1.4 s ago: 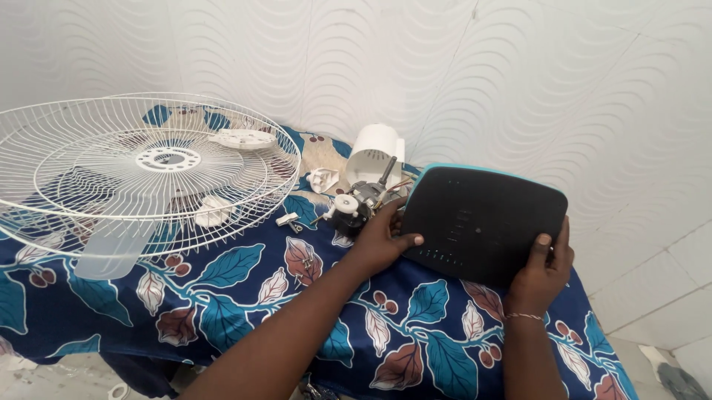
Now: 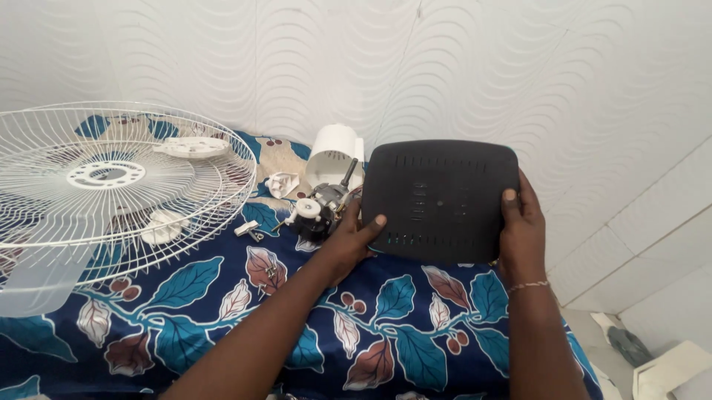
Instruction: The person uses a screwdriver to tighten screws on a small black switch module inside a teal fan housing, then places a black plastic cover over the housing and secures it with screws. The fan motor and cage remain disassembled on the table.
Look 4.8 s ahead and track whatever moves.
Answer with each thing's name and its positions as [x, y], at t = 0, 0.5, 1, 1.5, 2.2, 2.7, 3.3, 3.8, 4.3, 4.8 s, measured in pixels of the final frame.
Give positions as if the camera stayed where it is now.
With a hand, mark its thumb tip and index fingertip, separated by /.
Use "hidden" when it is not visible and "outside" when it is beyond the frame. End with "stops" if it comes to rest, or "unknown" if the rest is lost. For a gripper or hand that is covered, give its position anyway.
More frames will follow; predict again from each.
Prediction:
black plastic base cover: [441, 201] [447, 210] [445, 215] [443, 217] [441, 224] [439, 225] [434, 227] [437, 226] [443, 223] [447, 220]
left hand: [383, 217]/[373, 200] [387, 220]/[376, 203] [387, 226]/[379, 204] [393, 235]/[377, 206] [390, 237]/[375, 205] [390, 237]/[376, 206] [384, 205]/[377, 186] [392, 201]/[381, 179] [404, 189]/[387, 167] [405, 193]/[386, 168]
right hand: [507, 189]/[510, 168] [513, 244]/[506, 225] [499, 251]/[489, 240] [492, 251]/[487, 238] [520, 239]/[492, 229] [511, 197]/[497, 196] [504, 197]/[502, 192] [506, 199]/[501, 193] [513, 199]/[501, 195] [479, 206]/[510, 196]

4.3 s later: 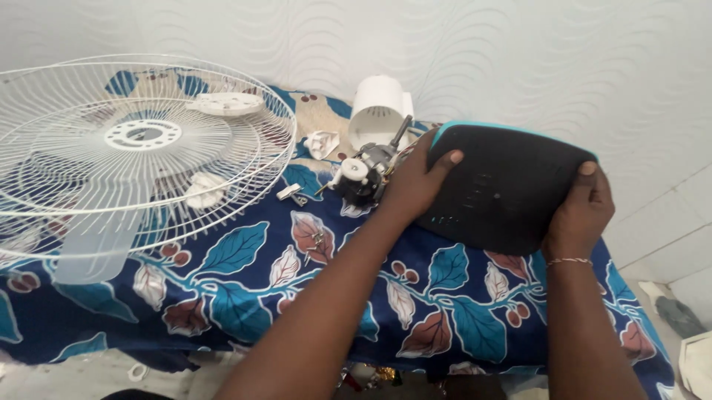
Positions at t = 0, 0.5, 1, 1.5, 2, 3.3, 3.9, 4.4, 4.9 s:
black plastic base cover: [501, 191] [507, 188] [501, 188] [502, 187] [524, 184] [525, 189] [502, 198] stops
small silver screw: hidden hidden hidden [324, 225] [459, 135] [458, 139] [454, 144] stops
left hand: [461, 152]/[436, 127] [462, 157]/[436, 129] [456, 158]/[437, 133] [457, 156]/[429, 130] [453, 164]/[432, 133] [456, 168]/[440, 111] [463, 165]/[426, 113] [462, 165]/[418, 113] [461, 163]/[418, 112]
right hand: [589, 165]/[570, 160] [557, 173]/[597, 162] [330, 232]/[319, 223] [318, 232]/[315, 227] [458, 143]/[462, 142] [455, 138]/[461, 147] [542, 163]/[552, 163] [544, 239]/[544, 230] [551, 239]/[559, 240]

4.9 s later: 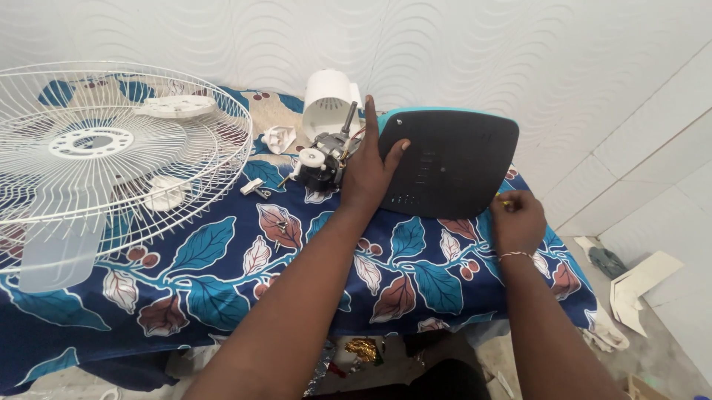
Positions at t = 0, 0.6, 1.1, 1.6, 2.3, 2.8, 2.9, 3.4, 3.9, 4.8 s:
black plastic base cover: [446, 166] [447, 163] [452, 158] [454, 152] [451, 162] [447, 166] [447, 167] [446, 166] [447, 172] [458, 170]
yellow-handled screwdriver: [507, 203] [520, 136] [434, 154] [434, 149] [436, 151] [436, 150] [435, 150] [434, 150] [427, 131] hidden
left hand: [409, 140]/[366, 97] [410, 139]/[392, 102] [411, 139]/[393, 103] [408, 136]/[392, 102] [410, 140]/[393, 110] stops
right hand: [495, 201]/[503, 202] [526, 137]/[521, 131] [425, 156]/[445, 155] [425, 156]/[438, 132] [428, 151]/[435, 138] [427, 145]/[432, 133] [426, 146]/[432, 133] [426, 146]/[433, 134] [421, 137]/[433, 134] [414, 138]/[425, 133]

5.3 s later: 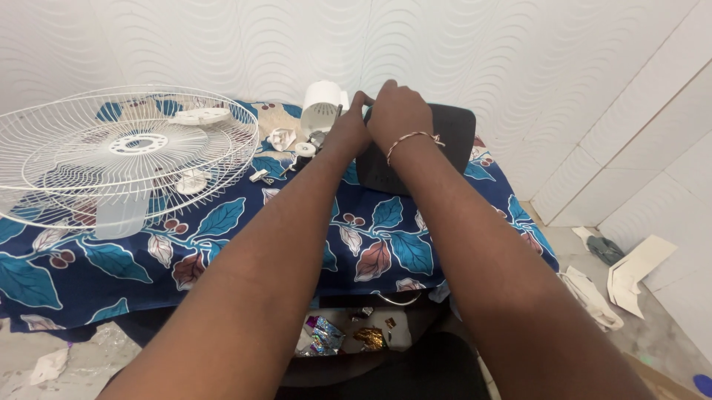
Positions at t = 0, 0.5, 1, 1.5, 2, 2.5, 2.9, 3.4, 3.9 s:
right hand: [380, 110]/[390, 104] [381, 107]/[387, 108] [385, 106]/[389, 107] [381, 115]/[392, 103] [381, 119]/[399, 106] [385, 113]/[392, 122] [381, 120]/[392, 119] [377, 123]/[396, 117] [386, 114]/[383, 135]

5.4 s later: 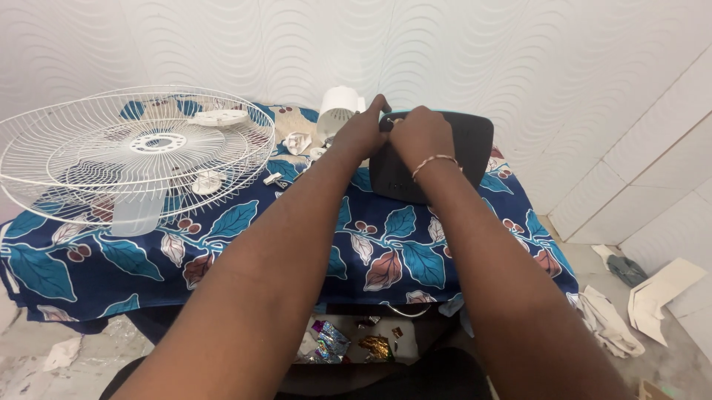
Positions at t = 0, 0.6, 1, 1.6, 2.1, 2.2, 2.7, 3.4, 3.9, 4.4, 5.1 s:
yellow-handled screwdriver: [396, 121] [397, 125] [397, 127] [394, 123] [394, 124] [395, 126] [393, 128] [395, 137] [393, 133] [504, 175] [480, 182]
right hand: [398, 121]/[408, 132] [400, 126]/[402, 127] [400, 125]/[414, 136] [395, 125]/[406, 135] [394, 120]/[396, 133] [388, 125]/[405, 122] [392, 126]/[397, 130] [388, 136]/[402, 136] [390, 134]/[386, 139] [480, 172]/[488, 162] [460, 184]/[465, 182]

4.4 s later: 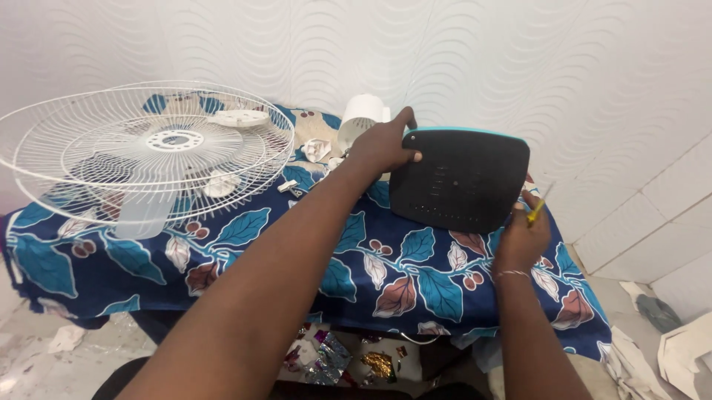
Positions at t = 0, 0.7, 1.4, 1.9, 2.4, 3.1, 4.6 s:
black plastic base cover: [458, 181] [456, 175] [456, 171] [458, 158] [462, 152] [466, 142] [460, 142]
small silver screw: [413, 137] [410, 128] [407, 125] [419, 101] [432, 92] [437, 80] [427, 83]
yellow-handled screwdriver: [537, 209] [510, 213] [517, 207] [517, 205] [512, 209] [378, 186] hidden
left hand: [417, 158]/[409, 128] [415, 150]/[406, 120] [456, 211]/[446, 206] [459, 202]/[465, 204] [465, 198]/[463, 192] [433, 186]/[455, 178] [461, 189]/[459, 181]
right hand: [511, 203]/[521, 193] [488, 213]/[492, 211] [492, 206]/[500, 213] [492, 201]/[494, 206] [489, 202]/[489, 207] [382, 191]/[372, 179] [302, 222]/[302, 216]

